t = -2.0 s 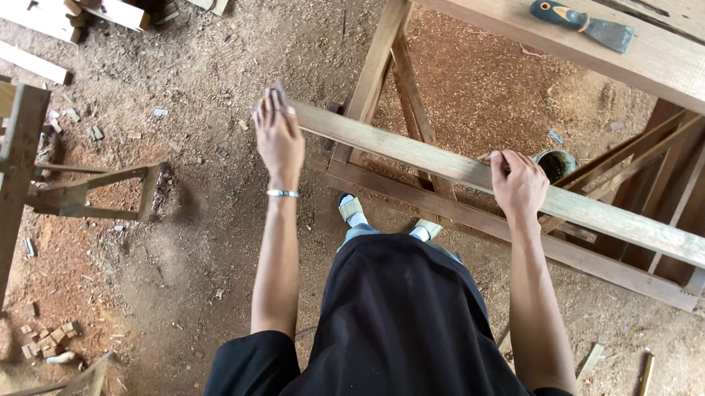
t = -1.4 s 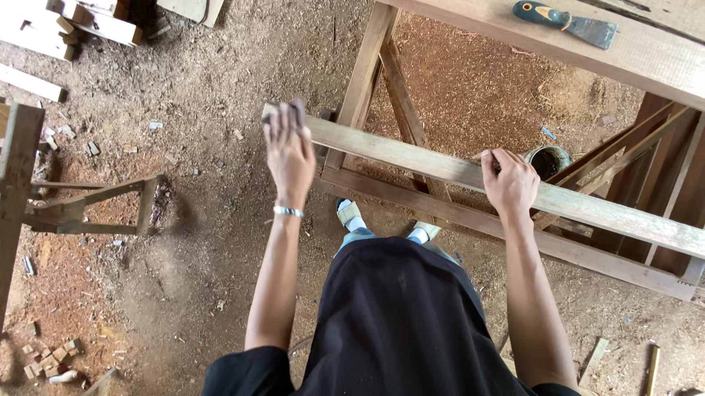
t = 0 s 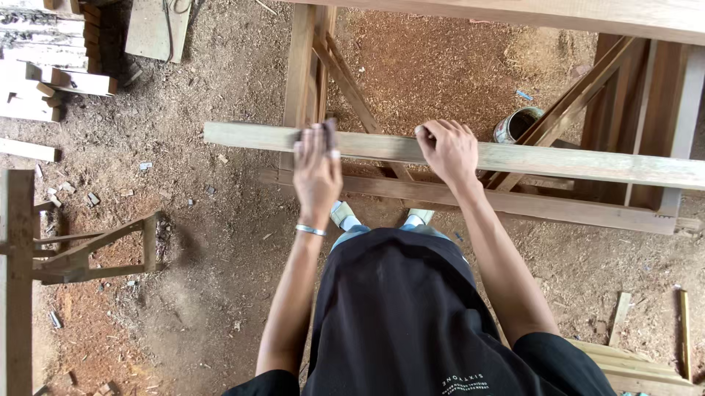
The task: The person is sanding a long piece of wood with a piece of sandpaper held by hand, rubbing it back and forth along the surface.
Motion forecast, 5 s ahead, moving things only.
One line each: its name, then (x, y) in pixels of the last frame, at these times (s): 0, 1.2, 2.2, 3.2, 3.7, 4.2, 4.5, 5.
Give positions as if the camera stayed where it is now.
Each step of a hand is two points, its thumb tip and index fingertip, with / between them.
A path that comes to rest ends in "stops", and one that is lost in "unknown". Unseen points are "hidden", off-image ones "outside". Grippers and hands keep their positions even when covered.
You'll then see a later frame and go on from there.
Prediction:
long pale wooden plank: (479, 155) (503, 151) (472, 131) (463, 133) (476, 130) stops
folded brown sandpaper: (317, 136) (466, 143) (455, 138) (510, 139) (510, 126) (529, 127) (499, 132) (501, 131)
left hand: (336, 150)/(327, 126) (422, 161)/(414, 120) (401, 147)/(395, 111) (405, 144)/(394, 107) (437, 146)/(428, 104) (446, 144)/(432, 111) (446, 144)/(432, 110) (439, 142)/(427, 109)
right hand: (419, 128)/(426, 134) (445, 174)/(472, 133) (431, 157)/(435, 139) (482, 143)/(505, 120) (485, 135)/(499, 112) (501, 142)/(515, 117) (476, 155)/(482, 126) (472, 150)/(483, 122)

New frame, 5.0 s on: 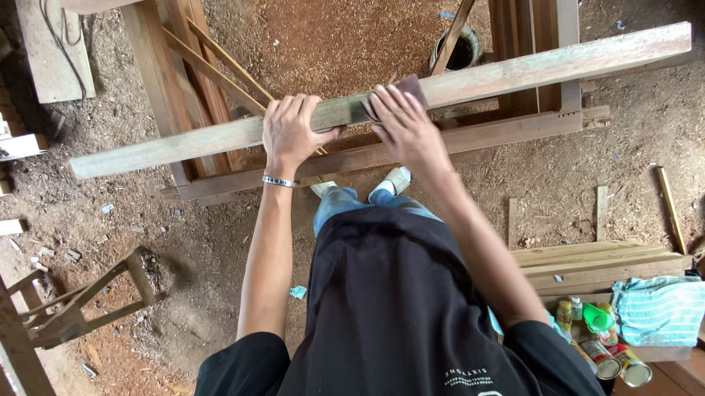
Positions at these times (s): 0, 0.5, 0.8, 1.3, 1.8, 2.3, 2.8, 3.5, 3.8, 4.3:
long pale wooden plank: (369, 107) (354, 102) (348, 98) (329, 108) (313, 112) (337, 100) (353, 96) (377, 92) (371, 91) (370, 85)
folded brown sandpaper: (395, 99) (379, 94) (407, 78) (426, 81) (438, 81) (450, 69) (464, 71) (476, 65) (441, 85) (469, 72)
left hand: (340, 129)/(317, 99) (332, 127)/(310, 99) (328, 121)/(298, 98) (324, 126)/(298, 98) (314, 128)/(294, 101) (320, 123)/(294, 95) (324, 122)/(295, 95) (308, 116)/(279, 90) (309, 117)/(278, 92) (304, 112)/(275, 88)
right hand: (375, 127)/(374, 96) (359, 120)/(360, 87) (388, 96)/(392, 69) (408, 94)/(416, 70) (420, 88)/(430, 65) (429, 84)/(434, 60) (442, 90)/(439, 72) (443, 84)/(458, 52) (419, 103)/(424, 78) (440, 91)/(451, 63)

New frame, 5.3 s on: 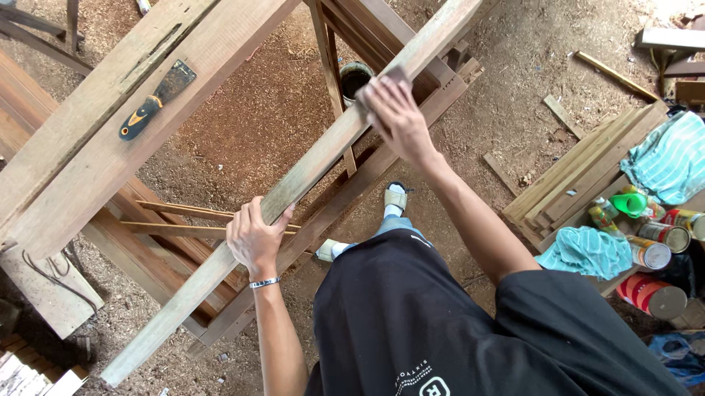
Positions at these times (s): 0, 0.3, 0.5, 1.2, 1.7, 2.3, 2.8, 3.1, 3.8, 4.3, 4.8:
long pale wooden plank: (319, 155) (320, 155) (319, 154) (317, 158) (315, 160) (311, 163) (308, 159) (303, 170) (294, 186) (296, 185) (308, 167)
folded brown sandpaper: (383, 90) (398, 70) (373, 97) (372, 105) (360, 114) (374, 101) (375, 89) (388, 54) (377, 97) (364, 100) (363, 97)
left hand: (292, 207)/(260, 200) (293, 206)/(260, 201) (293, 205)/(258, 201) (292, 206)/(260, 201) (293, 207)/(260, 202) (293, 207)/(258, 201) (292, 206)/(259, 197) (296, 206)/(260, 199) (297, 211)/(259, 202) (297, 211)/(260, 203) (284, 196)/(265, 197)
right hand: (373, 106)/(365, 90) (387, 93)/(383, 72) (365, 113)/(356, 103) (368, 128)/(361, 109) (352, 138)/(344, 118) (369, 121)/(363, 104) (371, 110)/(369, 89) (376, 74)/(373, 54) (368, 117)/(362, 99) (355, 121)/(350, 103) (356, 123)/(346, 100)

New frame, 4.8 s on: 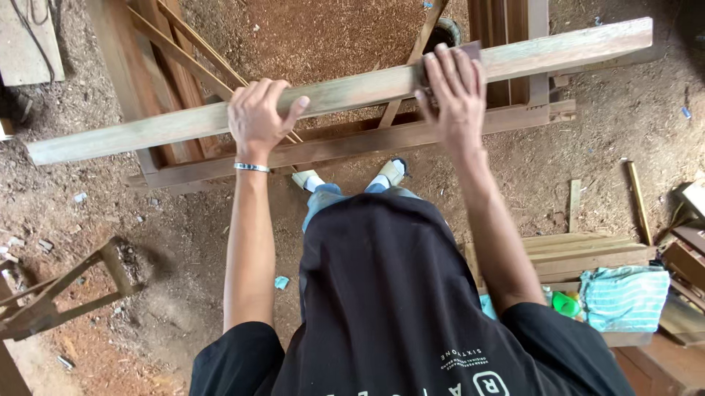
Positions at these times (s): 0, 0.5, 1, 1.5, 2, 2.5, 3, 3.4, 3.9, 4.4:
long pale wooden plank: (347, 92) (334, 92) (318, 91) (315, 92) (315, 90) (341, 77) (357, 69) (358, 62) (356, 65) (351, 68)
folded brown sandpaper: (449, 66) (439, 65) (439, 66) (447, 54) (470, 47) (499, 37) (550, 31) (551, 36) (560, 32) (574, 34)
left hand: (306, 101)/(286, 90) (291, 94)/(271, 96) (279, 91)/(264, 96) (290, 118)/(262, 90) (289, 117)/(263, 91) (344, 98)/(321, 59) (432, 74)/(414, 36) (437, 68)/(418, 34) (435, 72)/(413, 41) (435, 72)/(412, 41)
right hand: (422, 85)/(432, 55) (410, 86)/(420, 57) (415, 84)/(424, 55) (422, 67)/(434, 40) (447, 55)/(461, 31) (473, 54)/(486, 25) (523, 43)/(533, 18) (531, 47)/(540, 24) (542, 44)/(533, 33) (557, 45)/(548, 36)

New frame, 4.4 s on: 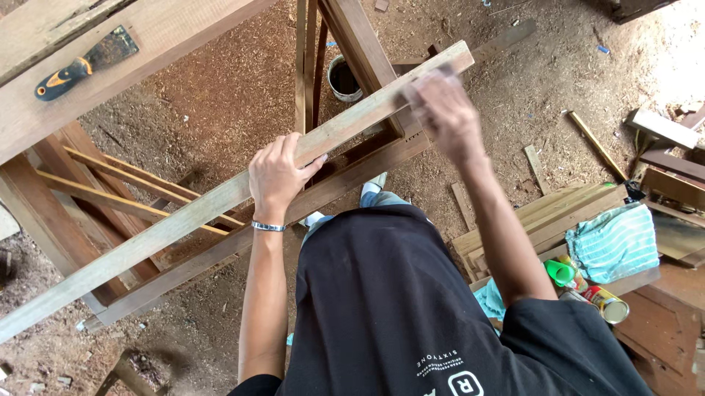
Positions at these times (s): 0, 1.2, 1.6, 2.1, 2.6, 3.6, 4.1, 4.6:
long pale wooden plank: (251, 184) (242, 188) (226, 199) (217, 207) (218, 208) (244, 194) (256, 189) (254, 188)
folded brown sandpaper: (430, 85) (448, 59) (406, 91) (328, 143) (310, 161) (219, 212) (161, 256) (120, 280)
left hand: (326, 158)/(296, 138) (326, 160)/(294, 140) (322, 165)/(292, 142) (342, 183)/(319, 150) (322, 170)/(321, 148) (244, 220)/(220, 202) (183, 254)/(159, 245) (138, 277)/(113, 271)
right hand: (419, 99)/(412, 90) (433, 67)/(429, 52) (394, 106)/(392, 88) (338, 181)/(319, 149) (314, 102)/(338, 111) (360, 90)/(377, 117) (344, 90)/(359, 112) (333, 96)/(343, 111)

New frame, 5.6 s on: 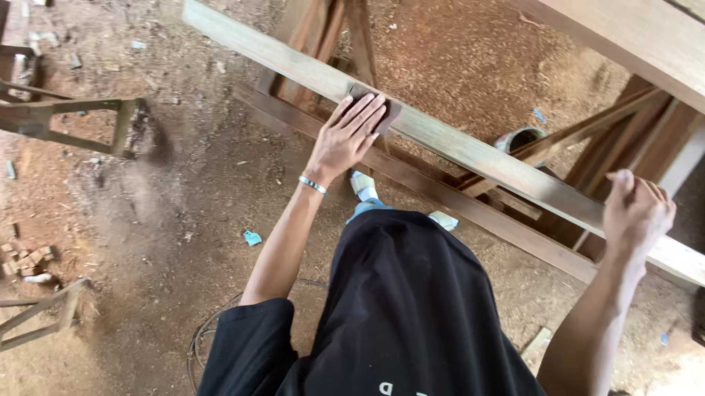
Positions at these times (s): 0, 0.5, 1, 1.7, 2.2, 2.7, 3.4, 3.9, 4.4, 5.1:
long pale wooden plank: (468, 151) (457, 145) (450, 144) (445, 144) (467, 153) (491, 156) (506, 157) (510, 155) (504, 153) (496, 145)
folded brown sandpaper: (372, 110) (306, 70) (238, 42) (207, 20) (399, 103) (451, 126) (489, 173) (512, 174) (468, 130) (481, 153)
left hand: (377, 129)/(382, 104) (320, 87)/(323, 66) (255, 58)/(249, 35) (230, 29)/(218, 8) (412, 124)/(415, 103) (462, 151)/(468, 122) (481, 184)/(506, 166) (499, 188)/(532, 173) (480, 154)/(485, 123) (481, 173)/(499, 150)
right hand: (624, 178)/(609, 188) (555, 139)/(540, 147) (556, 149)/(547, 164) (550, 146)/(539, 154) (561, 148)/(554, 167) (563, 144)/(554, 163) (564, 139)/(555, 166) (571, 138)/(559, 164) (570, 141)/(557, 167) (572, 139)/(560, 158)

